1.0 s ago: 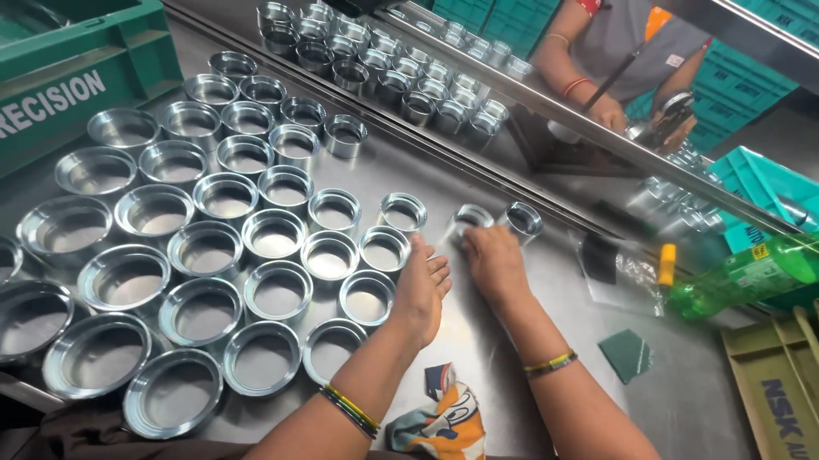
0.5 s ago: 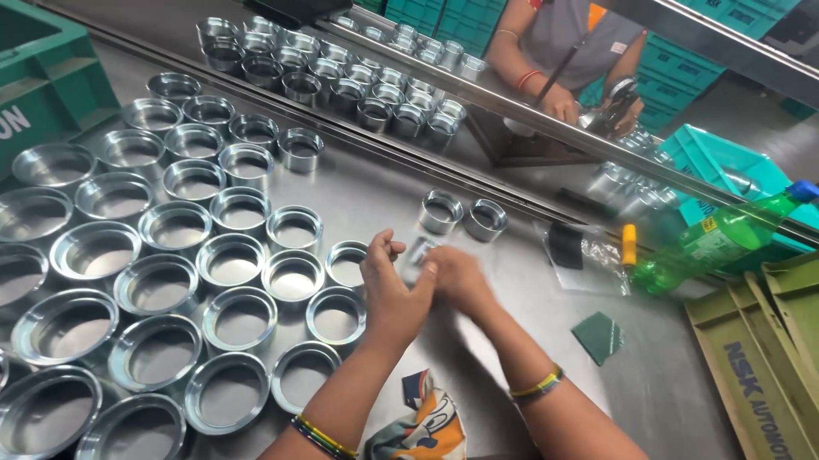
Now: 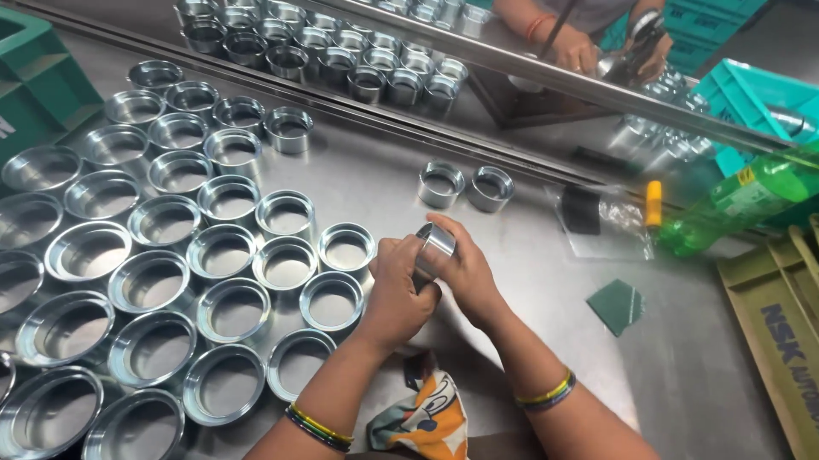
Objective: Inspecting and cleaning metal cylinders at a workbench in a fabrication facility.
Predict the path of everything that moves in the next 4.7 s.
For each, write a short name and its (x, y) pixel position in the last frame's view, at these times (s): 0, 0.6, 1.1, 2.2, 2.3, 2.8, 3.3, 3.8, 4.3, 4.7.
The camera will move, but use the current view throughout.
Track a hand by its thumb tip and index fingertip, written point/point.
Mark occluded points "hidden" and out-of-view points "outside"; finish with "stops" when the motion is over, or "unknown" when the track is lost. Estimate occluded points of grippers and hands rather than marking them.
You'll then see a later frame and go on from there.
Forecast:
shiny metal cylinder: (434, 248) (421, 242) (417, 244) (389, 167) (385, 162) (389, 156) stops
shiny metal cylinder: (347, 250) (347, 250) (347, 250) (344, 241) (343, 236) (409, 243) (408, 244) (413, 245) (399, 251) (420, 236)
left hand: (433, 281)/(425, 241) (419, 278)/(409, 235) (419, 277)/(409, 236) (359, 269)/(359, 261) (369, 260)/(360, 250) (407, 277)/(406, 232) (403, 283)/(404, 227) (407, 281)/(405, 226) (357, 227)/(376, 240) (343, 235)/(293, 203)
right hand: (422, 256)/(431, 214) (413, 264)/(412, 220) (421, 248)/(412, 213) (395, 189)/(388, 178) (395, 176)/(389, 160) (417, 233)/(403, 217) (429, 218)/(392, 231) (434, 213)/(396, 227) (429, 233)/(409, 245) (416, 257)/(419, 247)

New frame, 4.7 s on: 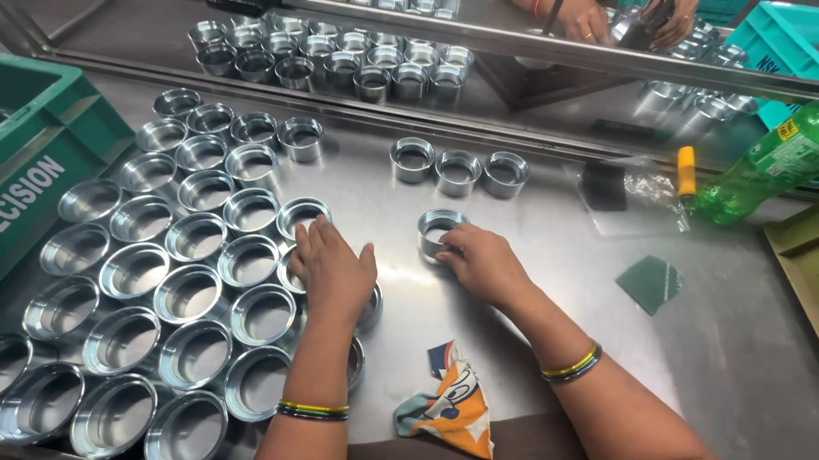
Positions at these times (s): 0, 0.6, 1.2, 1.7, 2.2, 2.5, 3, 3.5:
shiny metal cylinder: (442, 235) (462, 195) stops
shiny metal cylinder: (303, 221) (382, 251) (434, 249) (436, 249) (421, 243) (426, 243) (422, 238) (423, 230)
orange patterned cloth: (448, 402) (448, 402) (448, 402) (448, 402) (445, 402) (462, 386) (489, 371) (489, 368)
left hand: (368, 240)/(318, 214) (408, 275)/(400, 268) (434, 277)/(435, 240) (441, 276)/(432, 233) (447, 265)/(431, 247) (443, 268)/(436, 251) (445, 262)/(431, 240) (442, 253)/(430, 237)
right hand: (438, 256)/(441, 246) (446, 248)/(455, 216) (453, 220)/(423, 222) (451, 217)/(423, 221) (445, 401)/(440, 343) (491, 392)/(467, 369) (524, 347)/(506, 320) (504, 375)/(501, 328)

